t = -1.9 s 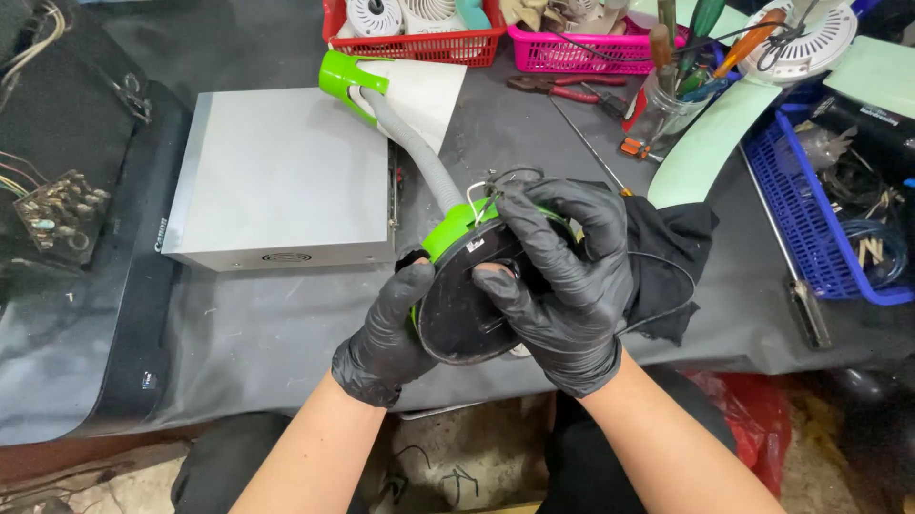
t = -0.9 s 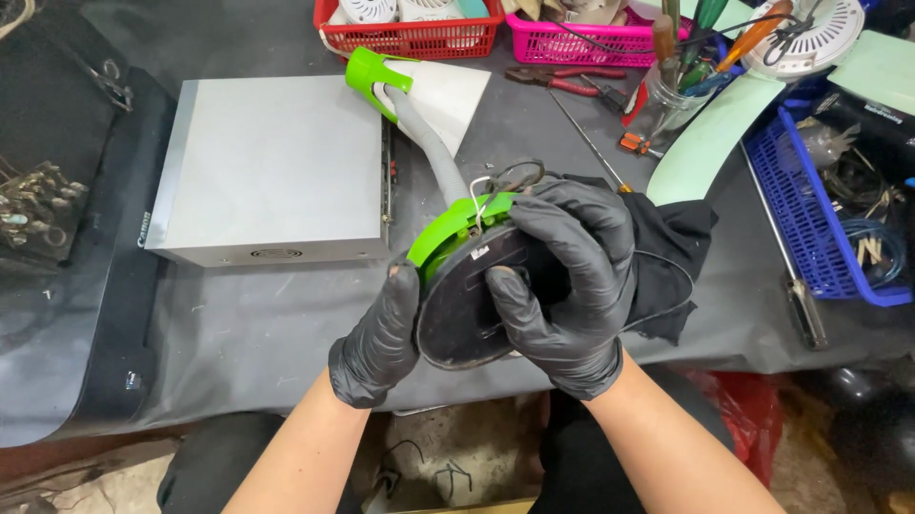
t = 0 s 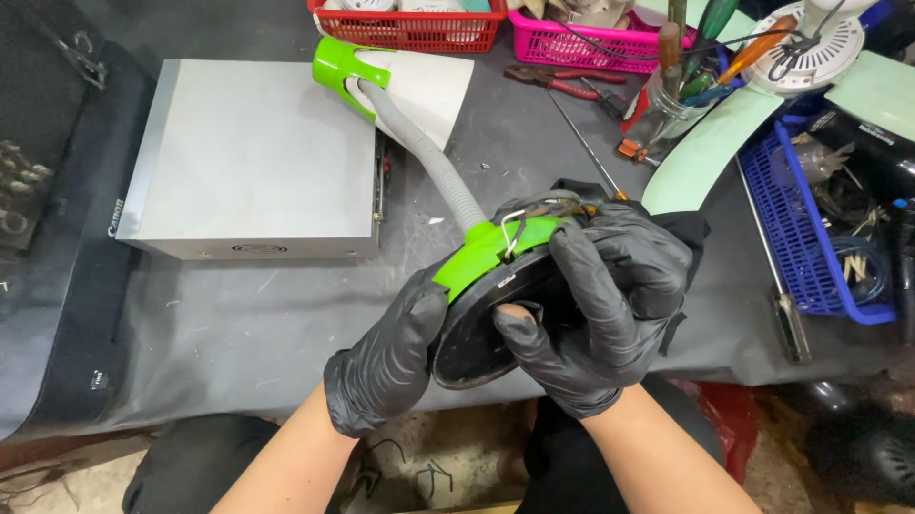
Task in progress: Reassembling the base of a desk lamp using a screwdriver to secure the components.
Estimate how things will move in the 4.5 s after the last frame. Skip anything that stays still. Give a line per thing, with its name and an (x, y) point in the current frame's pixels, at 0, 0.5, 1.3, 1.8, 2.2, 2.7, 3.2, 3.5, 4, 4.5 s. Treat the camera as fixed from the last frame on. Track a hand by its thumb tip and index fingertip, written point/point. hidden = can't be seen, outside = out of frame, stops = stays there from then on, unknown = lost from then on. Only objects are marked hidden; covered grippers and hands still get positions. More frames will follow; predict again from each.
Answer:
green gooseneck desk lamp: (476, 228) (475, 227) (456, 187) (437, 189) (443, 197) (439, 203) (439, 210) (462, 169) (455, 162) (450, 162)
round black base plate: (495, 314) (501, 310) (483, 290) (457, 303) (462, 310) (458, 313) (463, 314) (482, 278) (476, 278) (474, 274)
left hand: (447, 310)/(526, 237) (479, 309)/(526, 228) (414, 306)/(440, 289) (403, 295)/(419, 254) (397, 328)/(433, 312) (381, 327)/(411, 330) (386, 342)/(407, 347) (478, 274)/(458, 204) (429, 257)/(450, 180) (458, 264)/(466, 199)
right hand: (508, 310)/(561, 235) (489, 309)/(525, 242) (499, 351)/(556, 199) (449, 435)/(538, 207) (459, 430)/(535, 218) (476, 443)/(524, 223) (501, 316)/(529, 227) (517, 266)/(558, 189) (557, 243)/(546, 171) (538, 235)/(534, 179)

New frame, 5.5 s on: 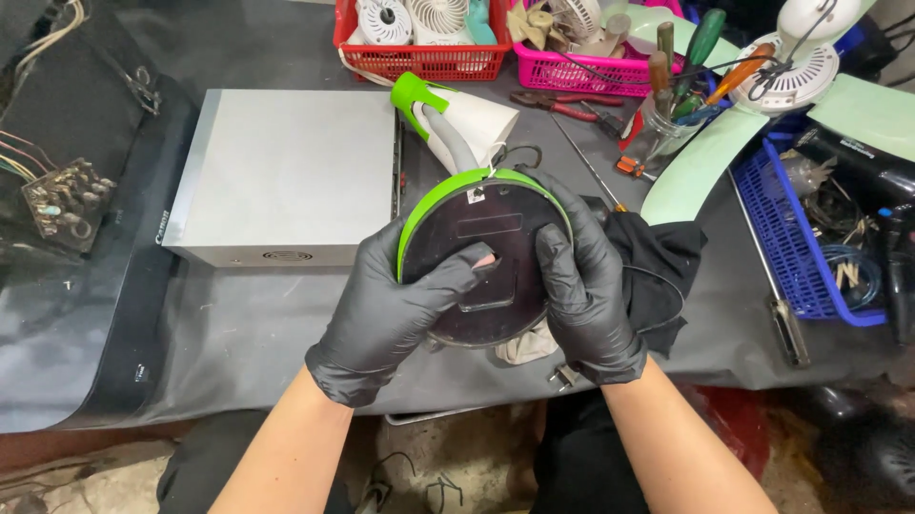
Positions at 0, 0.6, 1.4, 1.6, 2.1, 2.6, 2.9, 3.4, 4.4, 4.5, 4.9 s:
green gooseneck desk lamp: (467, 171) (467, 172) (416, 146) (421, 148) (416, 137) (363, 130) (369, 144) (408, 166) (428, 176) stops
round black base plate: (483, 263) (484, 264) (404, 242) (412, 244) (398, 242) (385, 237) (410, 234) (443, 254) (458, 257) stops
small silver screw: hidden hidden hidden hidden hidden hidden (554, 123) (464, 198) (486, 198) stops
left hand: (489, 256)/(490, 215) (473, 259)/(481, 217) (390, 222)/(376, 219) (394, 224)/(381, 220) (385, 232)/(366, 211) (372, 242)/(337, 181) (394, 238)/(371, 183) (436, 259)/(415, 194) (452, 271)/(426, 198) stops
right hand: (548, 232)/(536, 177) (538, 228)/(533, 187) (543, 191)/(539, 178) (516, 198)/(510, 185) (521, 197)/(521, 187) (546, 174)/(544, 170) (565, 131)/(569, 126) (482, 198)/(501, 206) (502, 197)/(512, 195) stops

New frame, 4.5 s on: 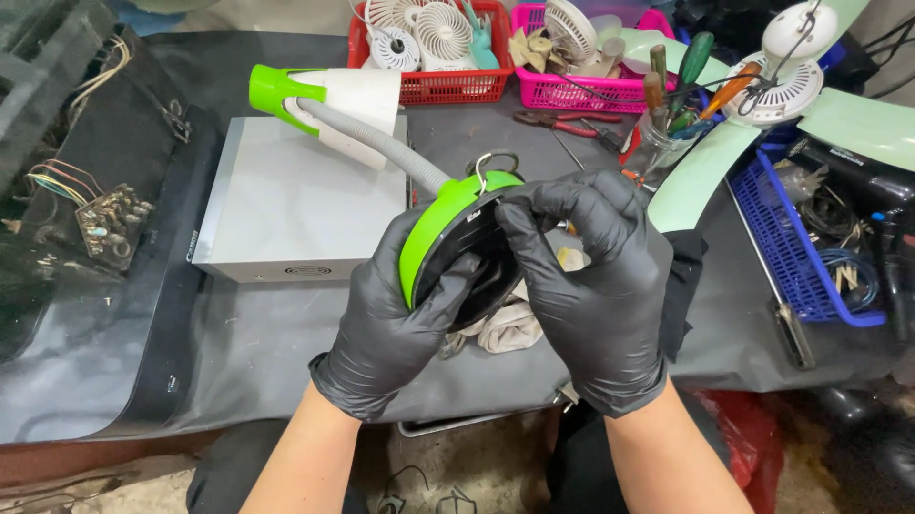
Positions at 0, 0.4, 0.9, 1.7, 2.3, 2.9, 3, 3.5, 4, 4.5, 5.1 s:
green gooseneck desk lamp: (443, 186) (442, 186) (443, 185) (445, 185) (447, 187) (449, 190) (447, 188) (447, 188) (413, 172) (394, 161) (424, 175)
round black base plate: (472, 257) (471, 259) (470, 257) (475, 256) (478, 257) (483, 256) (481, 256) (481, 257) (464, 237) (449, 235) (471, 247)
stubby amber-handled screwdriver: (599, 225) (599, 225) (599, 225) (599, 225) (599, 225) (599, 225) (599, 225) (599, 225) (599, 225) (601, 210) (569, 225)
small silver screw: (499, 201) (497, 202) (495, 200) (498, 200) (502, 196) hidden hidden hidden (470, 178) (448, 167) (476, 184)
left hand: (467, 270)/(444, 206) (468, 268)/(445, 207) (467, 270)/(444, 205) (471, 266)/(448, 204) (477, 266)/(452, 206) (478, 269)/(446, 202) (477, 268)/(450, 207) (478, 266)/(449, 205) (451, 248)/(420, 201) (429, 239)/(406, 192) (456, 251)/(436, 200)
right hand: (512, 200)/(522, 202) (511, 200)/(520, 197) (506, 202)/(515, 197) (512, 209)/(525, 206) (518, 199)/(533, 191) (516, 198)/(527, 196) (509, 197)/(526, 195) (516, 198)/(527, 191) (620, 144)/(615, 135) (590, 226)/(598, 203) (564, 242)/(598, 200)

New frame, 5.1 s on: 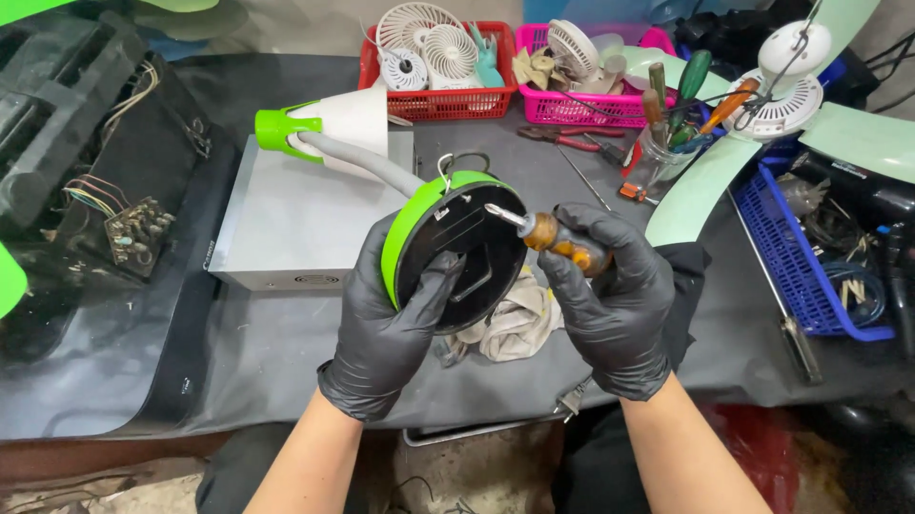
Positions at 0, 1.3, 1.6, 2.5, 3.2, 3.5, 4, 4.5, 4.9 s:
green gooseneck desk lamp: (417, 190) (434, 202) (428, 199) (430, 199) (420, 195) stops
small silver screw: (466, 198) (489, 206) (482, 203) (483, 203) (472, 197) stops
right hand: (552, 253)/(583, 213) (577, 256)/(594, 210) (568, 259)/(581, 210) (566, 238)/(587, 216) (545, 248)/(571, 214) (563, 255)/(604, 180) (558, 240)/(571, 199) (536, 241)/(568, 203) (542, 243)/(574, 202)

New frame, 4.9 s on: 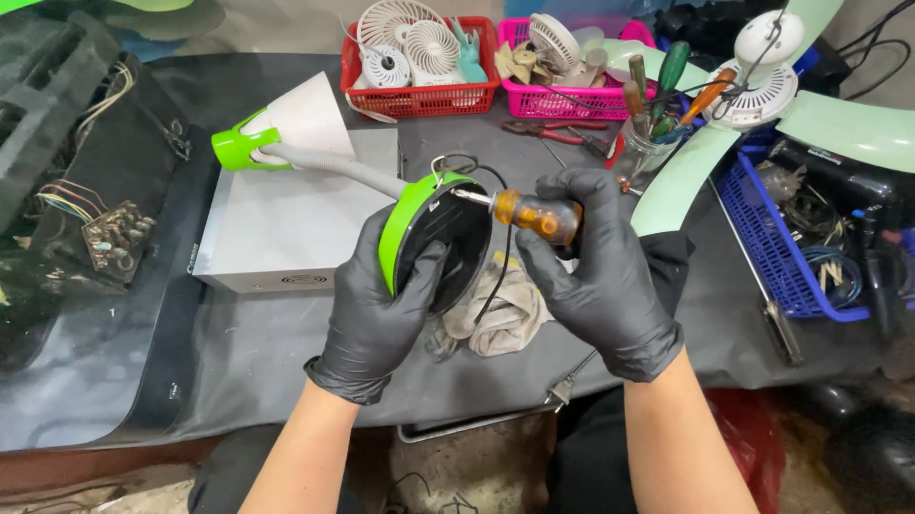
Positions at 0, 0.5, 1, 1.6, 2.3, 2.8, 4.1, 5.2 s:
green gooseneck desk lamp: (403, 190) (397, 192) (378, 184) (363, 180) (391, 190) (411, 197) (404, 200) (400, 203)
round black base plate: (445, 248) (441, 248) (425, 240) (412, 234) (435, 245) (443, 259) (437, 246) (435, 245)
stubby amber-handled screwdriver: (529, 213) (517, 213) (567, 188) (569, 238) stops
small silver screw: (455, 191) (450, 191) (424, 180) (414, 174) (443, 187) hidden hidden hidden
small silver screw: hidden hidden (500, 218) (484, 217) (461, 216) (437, 211) hidden hidden
left hand: (434, 249)/(417, 210) (433, 251)/(411, 210) (410, 242)/(389, 205) (400, 239)/(378, 200) (424, 250)/(406, 207) (440, 263)/(420, 213) (442, 259)/(409, 216) (441, 263)/(406, 215)
right hand: (526, 235)/(556, 194) (507, 241)/(534, 194) (573, 174)/(577, 175) (505, 217)/(509, 215) (471, 220)/(481, 210) (455, 211)/(461, 205) (446, 211)/(451, 204) (439, 208)/(445, 206)

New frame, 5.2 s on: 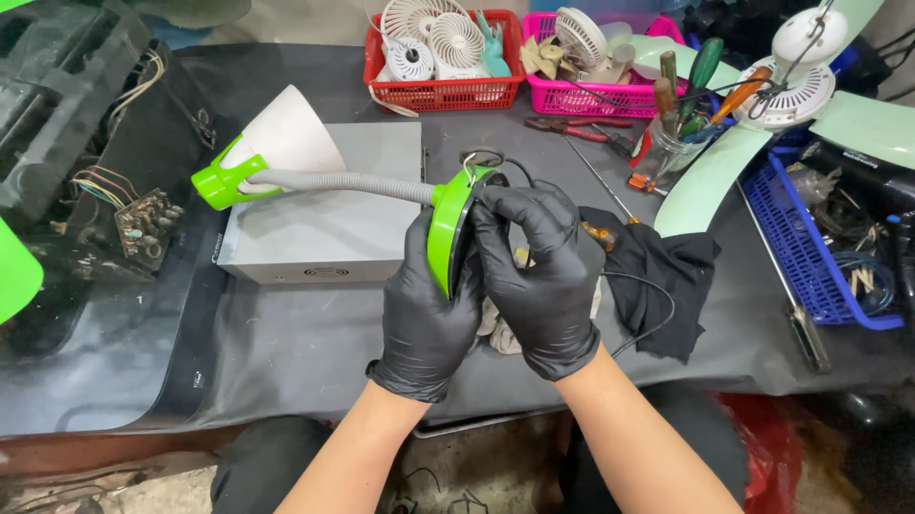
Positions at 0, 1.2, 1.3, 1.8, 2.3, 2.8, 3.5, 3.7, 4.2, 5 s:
green gooseneck desk lamp: (435, 196) (437, 195) (431, 190) (398, 178) (405, 179) (403, 181) (407, 184) (415, 186) (417, 189) (397, 187)
round black base plate: (469, 240) (467, 242) (465, 233) (453, 225) (462, 234) (467, 239) (470, 241) (472, 243) (471, 243) (465, 240)
stubby amber-handled screwdriver: (598, 234) (598, 234) (598, 233) (597, 230) (549, 202) (536, 202) (538, 207) (535, 220) (540, 208) (534, 207)
small silver screw: hidden (476, 203) (465, 199) (429, 184) (442, 195) (447, 197) (451, 199) (457, 201) (458, 202) (445, 199)
left hand: (475, 258)/(440, 208) (480, 255)/(446, 210) (473, 246)/(441, 203) (441, 233)/(407, 194) (449, 240)/(415, 177) (451, 246)/(423, 183) (454, 248)/(426, 185) (463, 247)/(436, 187) (454, 256)/(439, 189) (452, 247)/(422, 184)
right hand: (480, 201)/(488, 200) (463, 220)/(483, 189) (465, 223)/(486, 188) (586, 253)/(596, 229) (566, 219)/(582, 178) (553, 217)/(577, 174) (554, 225)/(580, 179) (541, 246)/(562, 201) (549, 232)/(576, 187) (540, 229)/(573, 189)

